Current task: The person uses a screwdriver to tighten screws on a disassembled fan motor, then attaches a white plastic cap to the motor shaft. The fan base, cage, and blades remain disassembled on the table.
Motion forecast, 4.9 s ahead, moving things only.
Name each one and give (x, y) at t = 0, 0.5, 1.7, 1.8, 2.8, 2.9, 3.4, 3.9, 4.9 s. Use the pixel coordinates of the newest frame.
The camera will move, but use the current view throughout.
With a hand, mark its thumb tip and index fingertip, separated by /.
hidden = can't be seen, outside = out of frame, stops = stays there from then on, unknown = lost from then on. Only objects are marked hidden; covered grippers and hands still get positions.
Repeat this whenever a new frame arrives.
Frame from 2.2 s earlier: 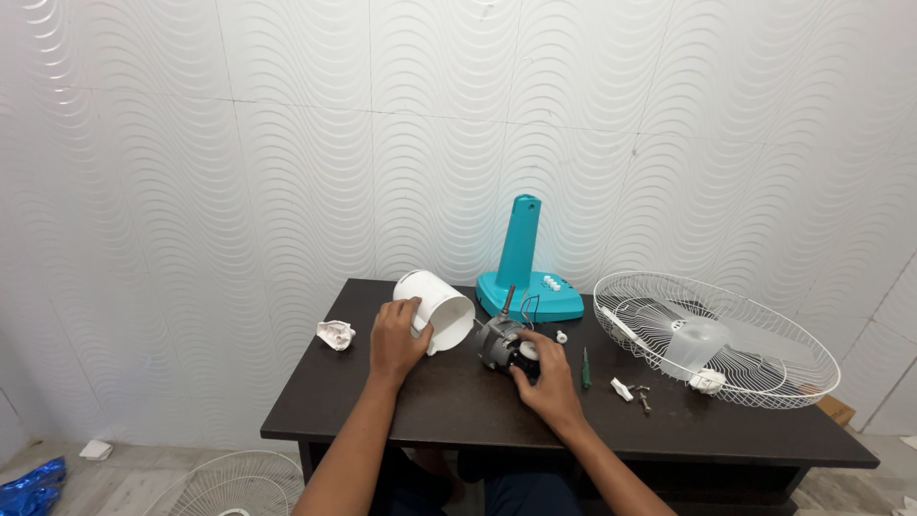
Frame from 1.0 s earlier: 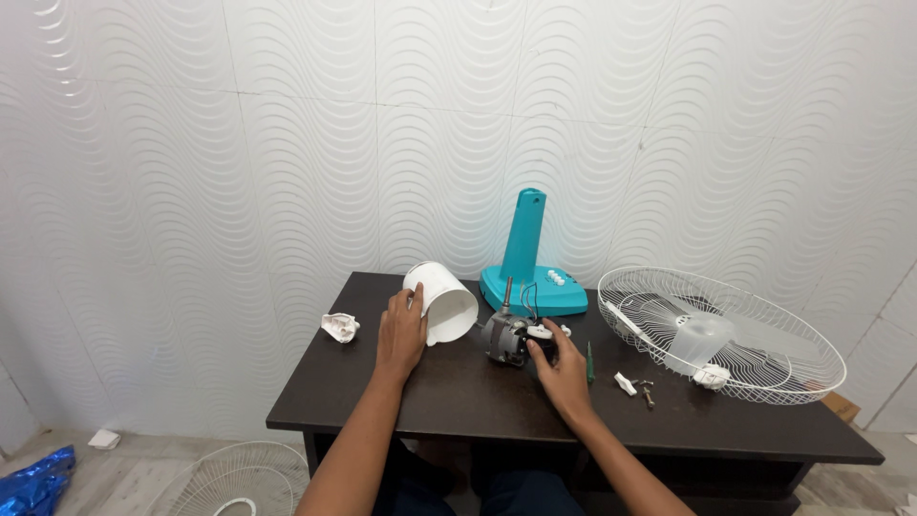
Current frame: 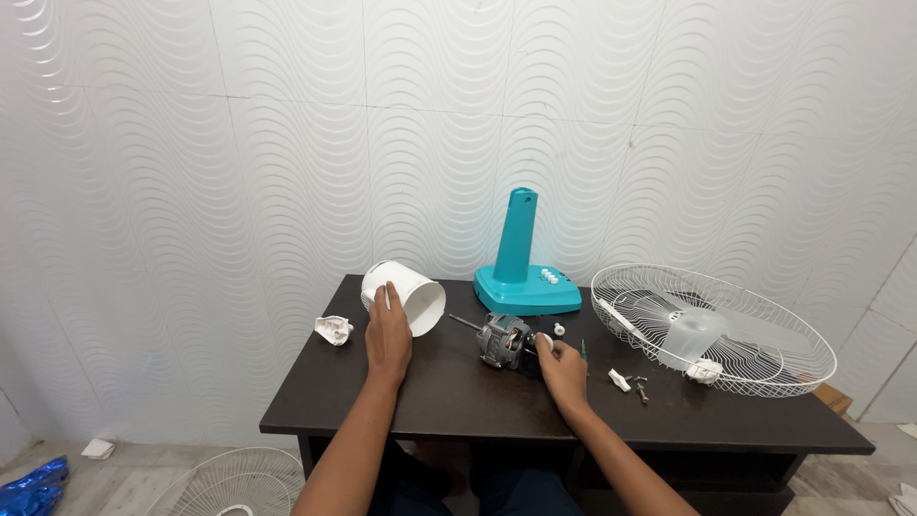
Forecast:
small white plastic knob with stem: (559, 330) hidden (551, 336) (553, 343) (560, 361) (557, 364) (543, 370) (543, 368) (550, 360)
left hand: (394, 313)/(383, 282) (428, 309)/(420, 284) (514, 364)/(500, 317) (511, 365)/(500, 319) (517, 361)/(515, 318) (517, 361)/(515, 317) (516, 361)/(515, 317) (516, 361)/(515, 317) (530, 353)/(513, 318)
right hand: (539, 336)/(542, 354) (556, 327)/(557, 306) (562, 341)/(564, 335) (560, 352)/(561, 347) (566, 369)/(571, 365) (559, 373)/(563, 369) (541, 380)/(543, 371) (545, 374)/(546, 364) (556, 370)/(556, 365)

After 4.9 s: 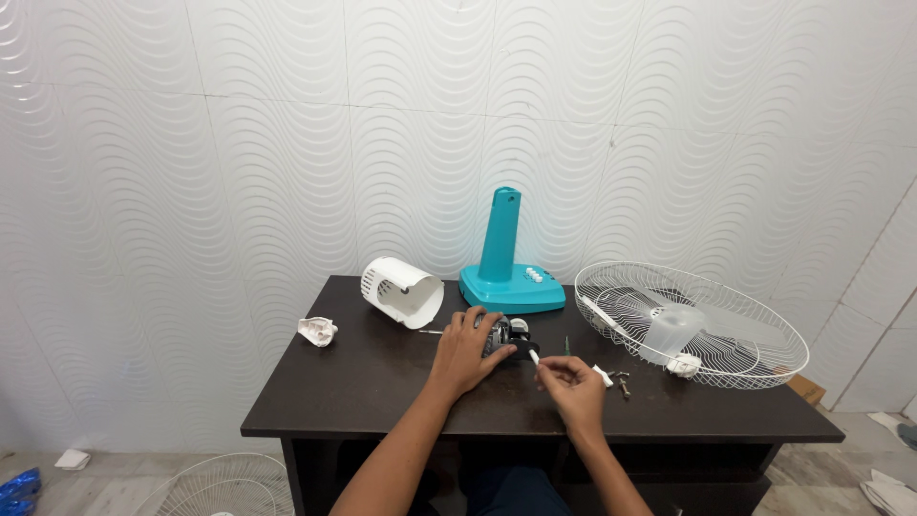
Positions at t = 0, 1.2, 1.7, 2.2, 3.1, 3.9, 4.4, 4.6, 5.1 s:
small white plastic knob with stem: (534, 357) (518, 372) stops
left hand: (514, 350)/(498, 316) (518, 348)/(490, 327) (517, 347)/(490, 327) (515, 346)/(491, 325) (515, 345)/(490, 327) (508, 337)/(490, 322) (507, 336)/(490, 323) stops
right hand: (540, 366)/(541, 361) (518, 383)/(516, 373) (518, 384)/(514, 376) (519, 382)/(516, 374) (520, 381)/(518, 373) (519, 382)/(516, 375) (519, 384)/(516, 376) (518, 384)/(516, 376) (517, 374)/(516, 353)

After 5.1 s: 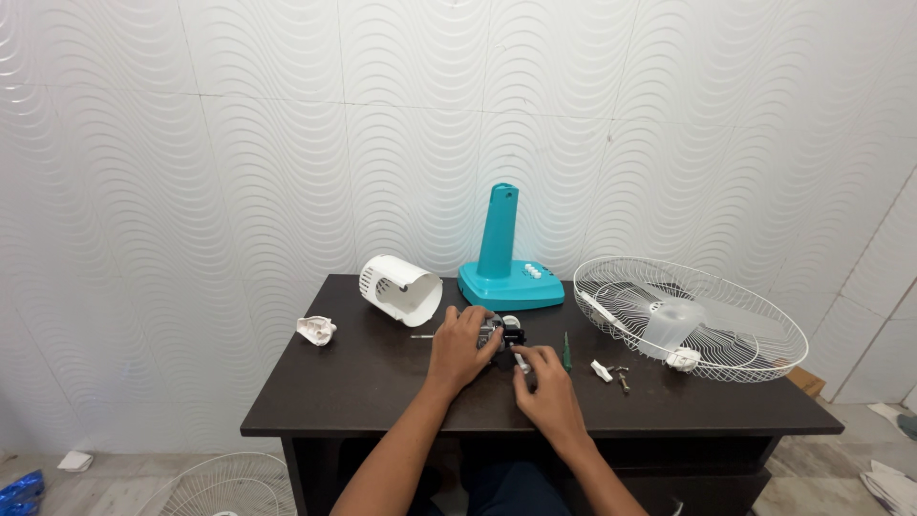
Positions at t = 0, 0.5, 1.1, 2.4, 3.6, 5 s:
left hand: (500, 331)/(488, 320) (497, 330)/(487, 318) (498, 330)/(487, 319) (517, 377)/(485, 313) (495, 359)/(488, 314) (496, 350)/(482, 315)
right hand: (516, 371)/(515, 349) (494, 368)/(508, 349) (507, 344)/(516, 340) (518, 339)/(518, 330) (501, 360)/(521, 321) (517, 356)/(506, 317)

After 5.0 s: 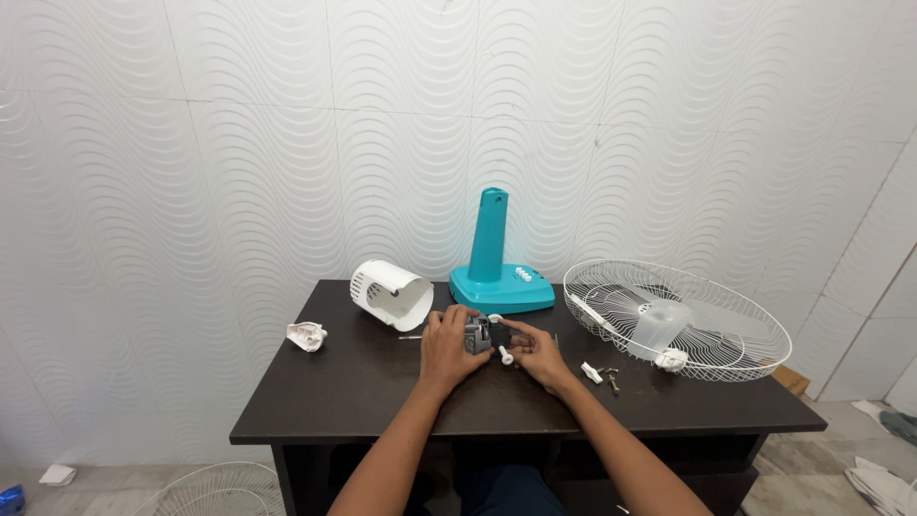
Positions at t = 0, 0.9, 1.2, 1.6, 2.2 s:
right hand: (510, 358)/(499, 319) (501, 338)/(499, 323) (500, 337)/(500, 325) (496, 338)/(500, 329) (512, 322)/(519, 317)

